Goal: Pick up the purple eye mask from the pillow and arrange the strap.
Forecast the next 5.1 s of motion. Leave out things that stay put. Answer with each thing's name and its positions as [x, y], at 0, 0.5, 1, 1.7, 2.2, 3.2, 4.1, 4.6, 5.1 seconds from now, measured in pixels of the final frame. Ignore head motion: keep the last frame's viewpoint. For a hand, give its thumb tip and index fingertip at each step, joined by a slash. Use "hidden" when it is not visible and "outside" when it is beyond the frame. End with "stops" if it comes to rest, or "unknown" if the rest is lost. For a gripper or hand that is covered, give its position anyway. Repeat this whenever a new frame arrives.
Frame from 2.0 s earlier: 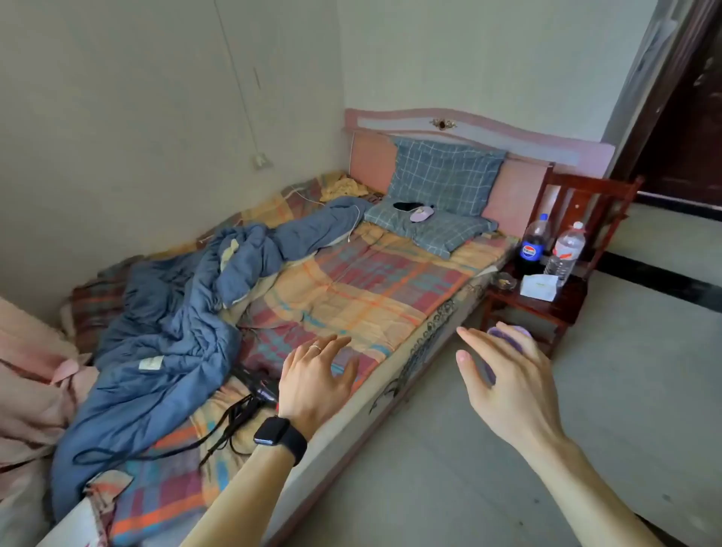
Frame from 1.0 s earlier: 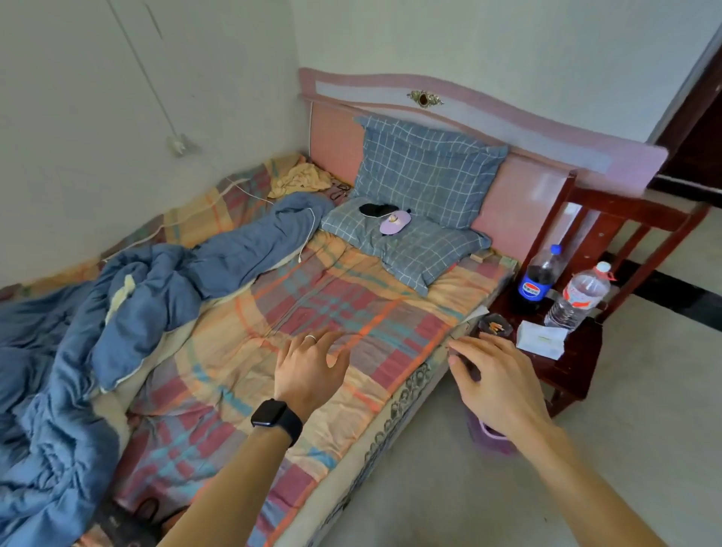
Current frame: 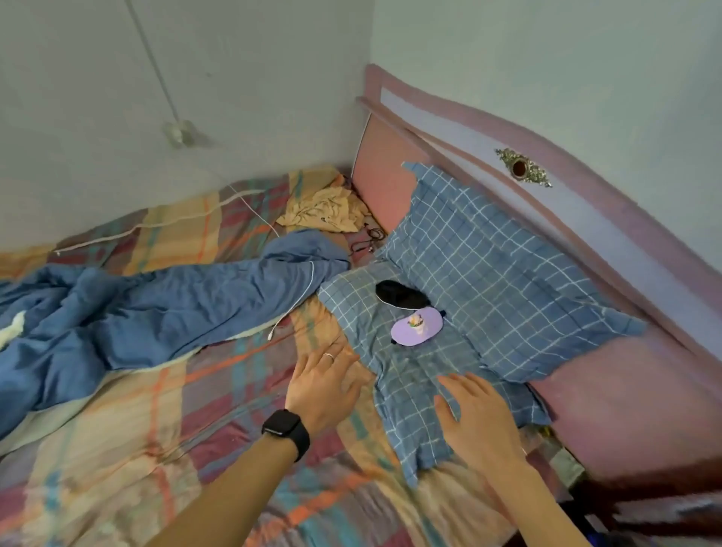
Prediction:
purple eye mask: [417, 326] [417, 326] [417, 330] [344, 399] [243, 486] [241, 456] [176, 431] [68, 440] [148, 477]
left hand: [359, 378]/[358, 351] [394, 355]/[381, 330] [391, 358]/[378, 335] [335, 374]/[333, 375] [238, 481]/[239, 461] [219, 468]/[227, 444] [159, 442]/[158, 435] [61, 445]/[57, 442] [133, 469]/[131, 454]
right hand: [438, 397]/[440, 379] [429, 346]/[425, 321] [431, 339]/[413, 324] [368, 381]/[364, 380] [261, 458]/[247, 475] [337, 431]/[320, 439] [208, 471]/[228, 454] [259, 463]/[242, 437] [158, 446]/[152, 450]

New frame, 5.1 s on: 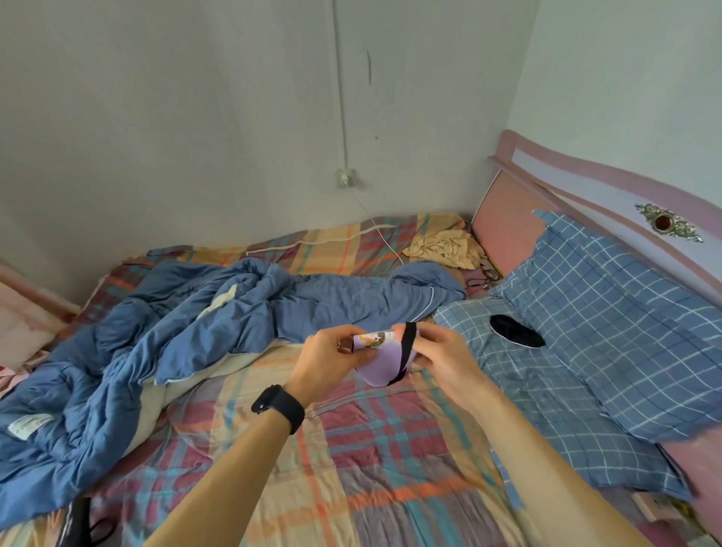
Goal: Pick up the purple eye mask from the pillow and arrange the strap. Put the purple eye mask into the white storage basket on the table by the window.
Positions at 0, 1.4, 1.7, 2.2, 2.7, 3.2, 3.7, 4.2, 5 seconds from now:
purple eye mask: [381, 356] [453, 345] [456, 340] [332, 391] outside hidden hidden hidden outside
left hand: [374, 349]/[373, 341] [441, 335]/[443, 340] [442, 335]/[446, 340] [301, 422]/[297, 418] outside unknown
right hand: [399, 333]/[391, 337] [478, 354]/[474, 354] [473, 348]/[471, 349] [349, 379]/[348, 380] outside unknown

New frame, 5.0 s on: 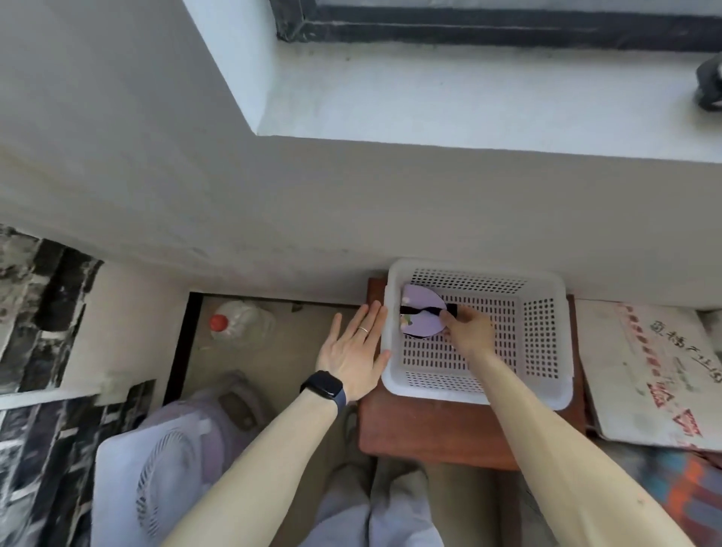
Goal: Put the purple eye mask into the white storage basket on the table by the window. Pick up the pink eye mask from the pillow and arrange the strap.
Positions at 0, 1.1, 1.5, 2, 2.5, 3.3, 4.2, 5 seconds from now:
left hand: [387, 344]/[380, 305] outside unknown
right hand: [442, 311]/[438, 313] outside unknown

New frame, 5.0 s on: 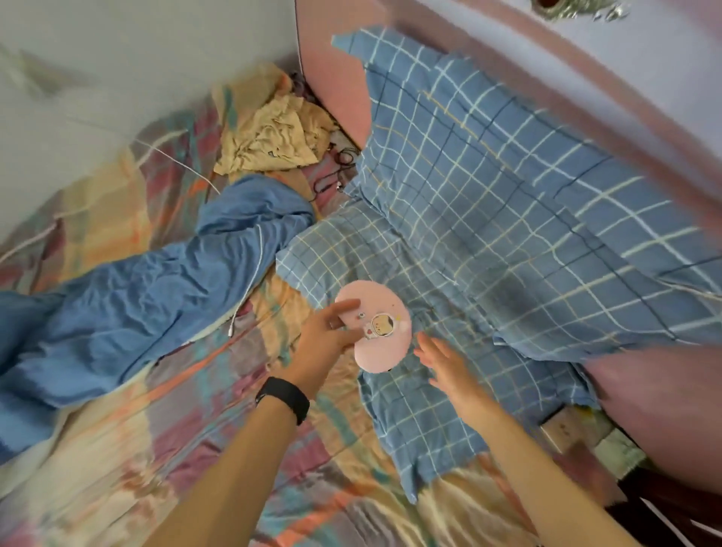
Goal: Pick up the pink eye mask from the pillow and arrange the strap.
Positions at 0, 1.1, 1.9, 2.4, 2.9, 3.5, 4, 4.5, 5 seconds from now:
pink eye mask with black lining: [377, 326] outside outside outside outside outside outside hidden hidden
left hand: [367, 333]/[362, 304] outside outside outside outside unknown
right hand: [416, 335]/[411, 334] outside unknown

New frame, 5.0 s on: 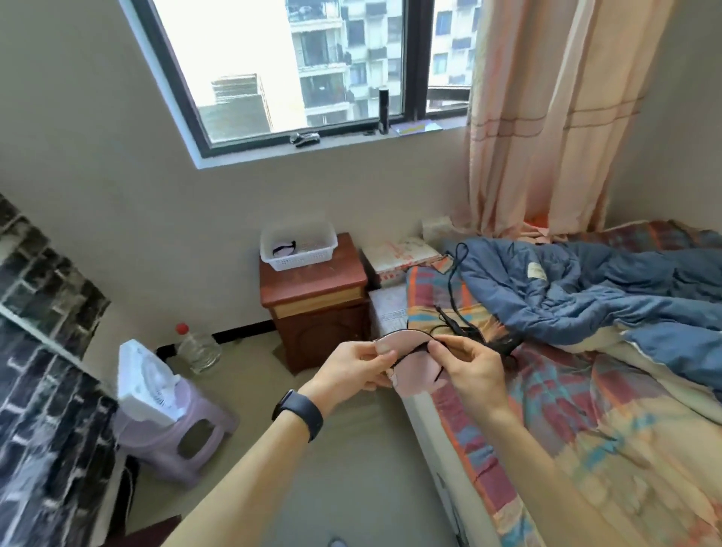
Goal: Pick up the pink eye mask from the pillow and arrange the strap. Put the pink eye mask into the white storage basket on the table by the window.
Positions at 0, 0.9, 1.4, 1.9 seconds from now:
pink eye mask with black lining: [408, 362] [255, 244] [283, 213] [301, 229]
left hand: [396, 353]/[400, 354] [244, 236]/[245, 242] [244, 229]/[240, 222] [256, 240]/[253, 232]
right hand: [431, 349]/[431, 342] [268, 238]/[269, 237] [293, 210]/[292, 210] [307, 223]/[311, 227]

